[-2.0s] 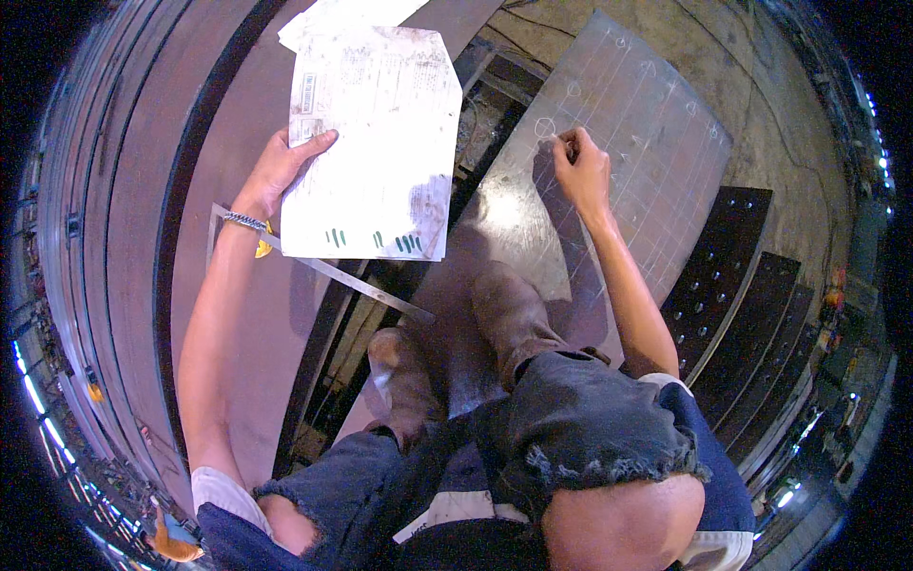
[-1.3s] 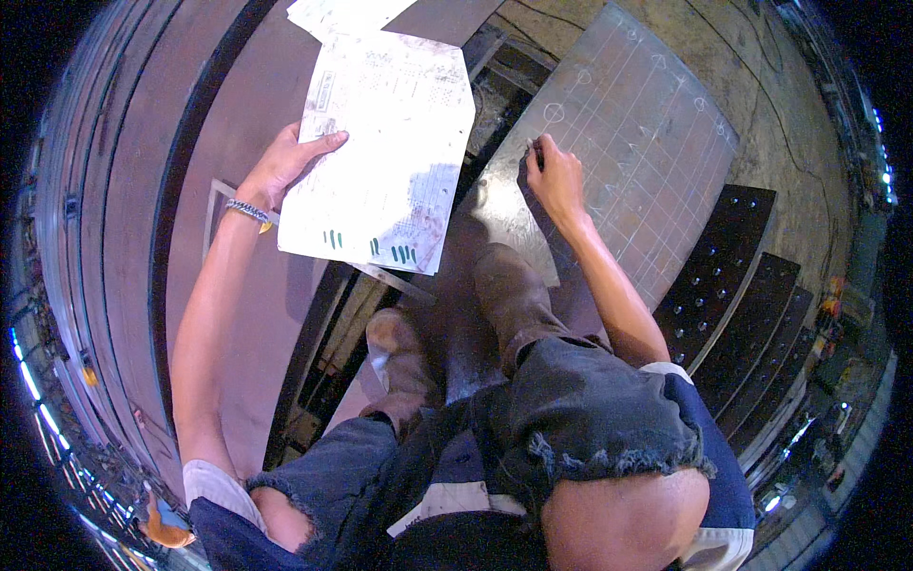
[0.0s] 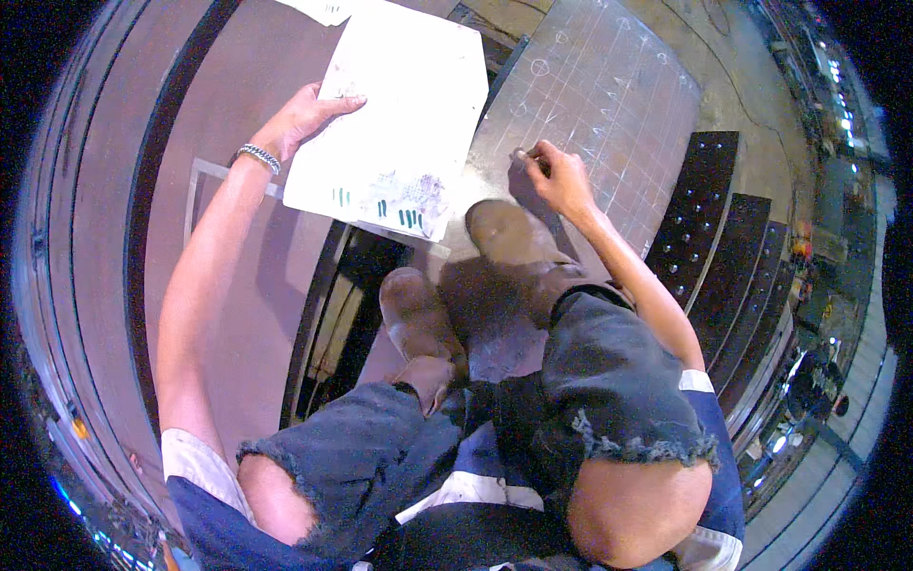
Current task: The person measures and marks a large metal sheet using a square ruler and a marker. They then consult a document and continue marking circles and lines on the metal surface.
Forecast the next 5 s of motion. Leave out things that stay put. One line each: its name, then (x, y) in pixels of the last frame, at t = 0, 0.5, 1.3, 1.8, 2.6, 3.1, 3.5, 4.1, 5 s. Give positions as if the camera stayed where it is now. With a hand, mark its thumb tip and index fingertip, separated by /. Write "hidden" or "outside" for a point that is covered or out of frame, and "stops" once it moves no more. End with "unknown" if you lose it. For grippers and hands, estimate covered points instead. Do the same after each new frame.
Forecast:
small white chalk marker: (519, 154) (512, 158) (498, 173) (519, 175) (527, 203) (523, 202) (522, 199) stops
left hand: (366, 105)/(357, 105) (352, 112)/(348, 110) (345, 112)/(340, 110) (349, 109)/(345, 105) (346, 108)/(347, 100) (349, 104)/(350, 97) stops
right hand: (527, 159)/(534, 155) (515, 165)/(523, 163) (499, 185)/(505, 180) (523, 182)/(534, 178) (532, 210)/(540, 211) (529, 209)/(534, 208) (530, 207)/(534, 207) (524, 202)/(530, 202) (524, 201)/(527, 199)

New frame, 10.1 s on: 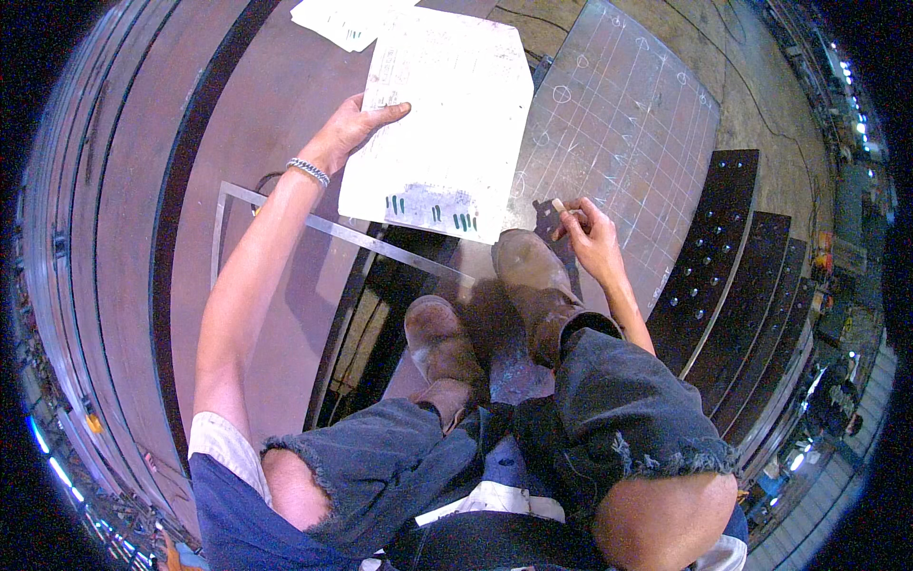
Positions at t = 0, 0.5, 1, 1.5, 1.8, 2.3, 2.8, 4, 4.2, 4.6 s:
small white chalk marker: (558, 206) (558, 206) (556, 205) (557, 204) (557, 203) (560, 182) (566, 166) (587, 169) (581, 166) (585, 161)
right hand: (564, 215)/(564, 210) (564, 213)/(563, 211) (564, 212)/(562, 209) (563, 211)/(562, 210) (563, 209)/(564, 206) (565, 187)/(569, 184) (565, 173)/(572, 170) (586, 173)/(592, 173) (583, 170)/(589, 172) (585, 164)/(591, 164)

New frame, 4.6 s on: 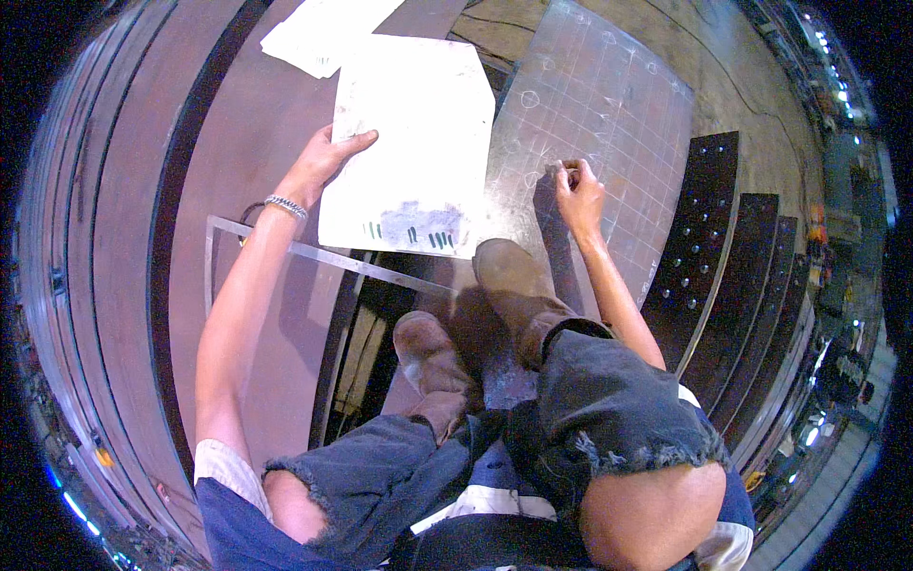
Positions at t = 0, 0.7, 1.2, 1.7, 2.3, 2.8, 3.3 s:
white paper drawing sheet: (409, 144) (409, 143) (409, 143) (400, 148) stops
small white chalk marker: (559, 164) (551, 171) (552, 167) (559, 132) (545, 139) (579, 118) (578, 116)
left hand: (377, 135)/(370, 132) (381, 136)/(374, 133) (376, 136)/(368, 133) (370, 142)/(361, 138) (367, 143)/(361, 138) stops
right hand: (560, 168)/(566, 167) (554, 174)/(559, 171) (552, 170)/(559, 168) (559, 136)/(565, 137) (546, 142)/(553, 140) (578, 119)/(583, 119) (578, 117)/(584, 118)

